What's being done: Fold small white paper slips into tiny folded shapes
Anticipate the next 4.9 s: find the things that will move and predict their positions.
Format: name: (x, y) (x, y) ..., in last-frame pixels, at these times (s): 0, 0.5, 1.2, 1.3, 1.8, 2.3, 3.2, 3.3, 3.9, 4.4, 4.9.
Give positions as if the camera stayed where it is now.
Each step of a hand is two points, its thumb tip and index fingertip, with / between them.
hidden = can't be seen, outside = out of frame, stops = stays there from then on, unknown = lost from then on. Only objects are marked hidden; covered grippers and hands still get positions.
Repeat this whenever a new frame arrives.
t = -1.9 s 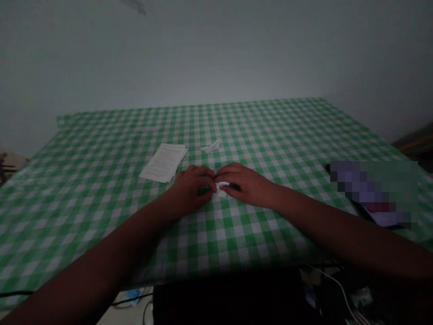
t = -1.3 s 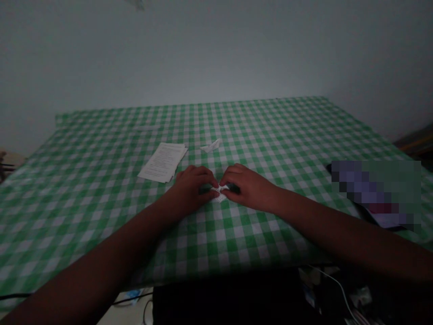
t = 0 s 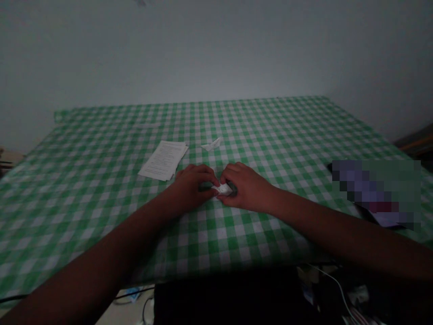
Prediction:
left hand: (216, 192)/(219, 187) (216, 191)/(219, 188) (215, 191)/(219, 186) (215, 192)/(220, 186) (219, 193)/(220, 187) (216, 193)/(214, 185) (217, 183)/(215, 182) stops
right hand: (220, 196)/(223, 187) (221, 198)/(223, 188) (225, 189)/(225, 185) (224, 189)/(225, 186) (223, 187)/(227, 186) (224, 191)/(225, 190) (223, 183)/(227, 183) (222, 184)/(228, 182) stops

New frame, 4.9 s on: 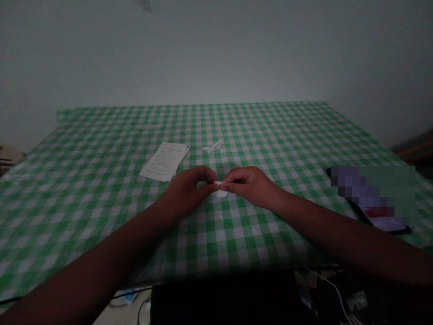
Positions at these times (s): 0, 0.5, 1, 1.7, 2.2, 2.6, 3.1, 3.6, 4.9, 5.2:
left hand: (219, 185)/(216, 184) (222, 183)/(217, 183) (218, 182)/(216, 183) (216, 183)/(216, 183) (206, 184)/(212, 182) (206, 185)/(212, 182) (208, 184)/(211, 183) (218, 191)/(216, 190) (218, 196)/(218, 189) (217, 197)/(218, 189)
right hand: (219, 188)/(222, 189) (218, 187)/(223, 189) (218, 189)/(222, 193) (220, 186)/(223, 190) (227, 192)/(217, 188) (227, 191)/(216, 185) (228, 189)/(217, 186) (224, 187)/(223, 186) (222, 190)/(231, 187) (224, 186)/(234, 185)

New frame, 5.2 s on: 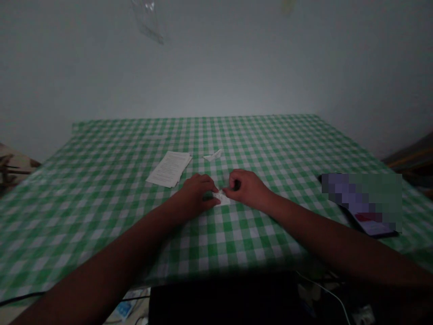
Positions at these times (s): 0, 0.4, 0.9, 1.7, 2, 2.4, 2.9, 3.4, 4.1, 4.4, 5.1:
left hand: (218, 202)/(219, 194) (216, 204)/(219, 195) (217, 199)/(218, 195) (213, 205)/(219, 194) (215, 205)/(218, 193) (217, 202)/(218, 190) (215, 199)/(220, 196) (212, 202)/(219, 197) (218, 194)/(215, 195) (217, 192)/(214, 195) (216, 197)/(216, 199)
right hand: (225, 191)/(233, 190) (221, 197)/(231, 194) (223, 196)/(231, 194) (230, 187)/(233, 187) (229, 191)/(227, 188) (226, 189)/(228, 187) (225, 201)/(220, 201) (234, 202)/(223, 196) (228, 191)/(228, 195) (228, 191)/(229, 194) (228, 203)/(219, 195)

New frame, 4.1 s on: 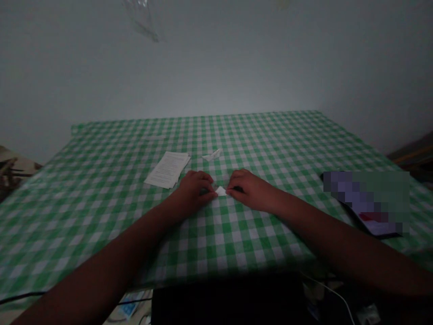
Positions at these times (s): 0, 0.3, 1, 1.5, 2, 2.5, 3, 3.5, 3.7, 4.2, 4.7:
left hand: (217, 195)/(214, 195) (216, 193)/(213, 196) (216, 198)/(216, 200) (205, 196)/(214, 191) (201, 197)/(214, 191) (204, 193)/(211, 189) (216, 196)/(219, 191) (219, 198)/(219, 192) (217, 198)/(219, 191) (214, 193)/(217, 193) (212, 194)/(217, 192)
right hand: (227, 192)/(227, 196) (227, 192)/(228, 195) (227, 204)/(218, 196) (227, 204)/(217, 194) (226, 207)/(218, 192) (227, 208)/(217, 193) (226, 208)/(217, 193) (225, 198)/(220, 198) (222, 195)/(219, 197) (218, 197)/(217, 191) (223, 196)/(218, 194)

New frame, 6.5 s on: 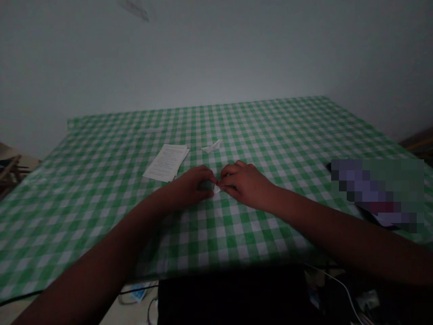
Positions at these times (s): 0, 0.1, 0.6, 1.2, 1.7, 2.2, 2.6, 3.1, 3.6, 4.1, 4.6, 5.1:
right hand: (222, 188)/(220, 189) (221, 188)/(219, 190) (224, 193)/(218, 189) (223, 197)/(217, 187) (218, 205)/(216, 187) (223, 190)/(222, 182) (225, 185)/(227, 180) (233, 175)/(234, 173) (228, 180)/(232, 177) (225, 188)/(227, 182) (224, 193)/(221, 186) (222, 193)/(221, 187)

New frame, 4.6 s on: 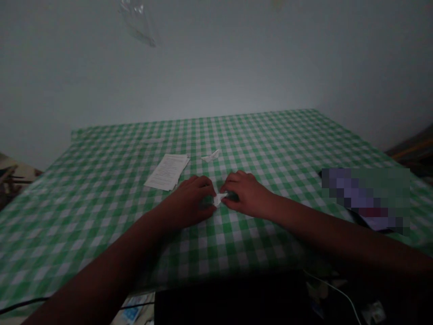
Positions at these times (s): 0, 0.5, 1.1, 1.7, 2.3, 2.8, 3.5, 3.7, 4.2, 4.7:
small folded white paper slip: (219, 199) (218, 199) (216, 198) (216, 197) (217, 193) (216, 186) (218, 192) (217, 192) (217, 188) (219, 192)
left hand: (214, 208)/(218, 199) (216, 206)/(216, 198) (214, 205)/(216, 198) (213, 202)/(216, 197) (215, 198)/(220, 191) (216, 191)/(217, 189) (218, 192)/(222, 191) stops

